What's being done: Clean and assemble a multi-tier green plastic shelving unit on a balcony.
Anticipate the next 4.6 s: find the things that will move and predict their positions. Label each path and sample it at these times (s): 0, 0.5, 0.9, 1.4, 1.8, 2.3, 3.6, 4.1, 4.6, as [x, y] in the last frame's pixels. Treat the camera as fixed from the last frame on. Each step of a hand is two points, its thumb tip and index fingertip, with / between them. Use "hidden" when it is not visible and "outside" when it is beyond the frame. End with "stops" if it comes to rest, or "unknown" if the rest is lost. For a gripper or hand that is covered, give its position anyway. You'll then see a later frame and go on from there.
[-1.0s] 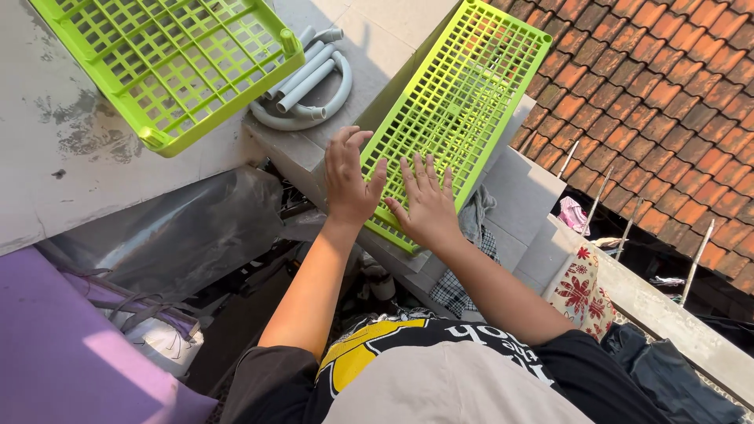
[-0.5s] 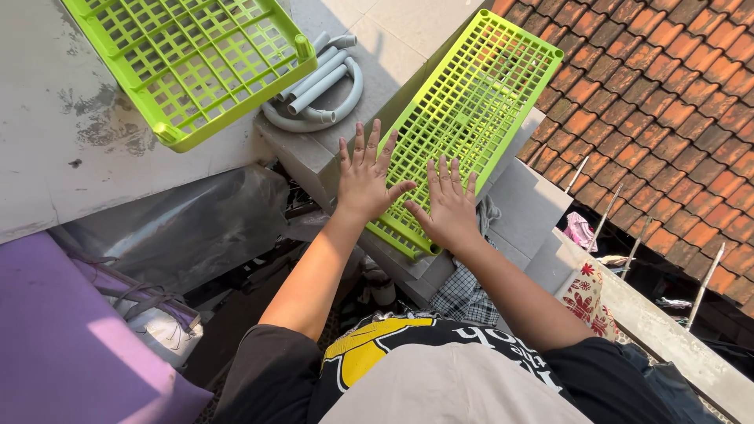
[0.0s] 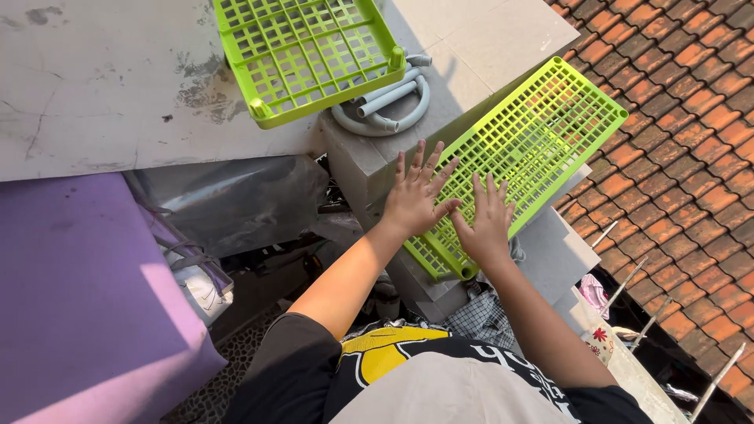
straight gray plastic tube: [388, 98] [389, 93] [391, 88] [462, 160] [415, 181] [409, 191] [403, 187] stops
straight gray plastic tube: [389, 87] [389, 87] [389, 87] [389, 87] [389, 87] [389, 87] [377, 101] [382, 94] [451, 93]
left hand: [460, 202]/[456, 158] [448, 199]/[443, 160] [453, 200]/[442, 171] [408, 208]/[384, 182] [423, 217]/[403, 193] [422, 218]/[410, 194] [420, 217]/[409, 206] stops
right hand: [448, 209]/[472, 175] [371, 119]/[355, 97] [405, 93]/[407, 77] [492, 124]/[477, 118] [411, 146]/[414, 171] [392, 163]/[395, 187] [380, 92]/[379, 78] [377, 104]/[376, 81] [461, 84]/[467, 73]

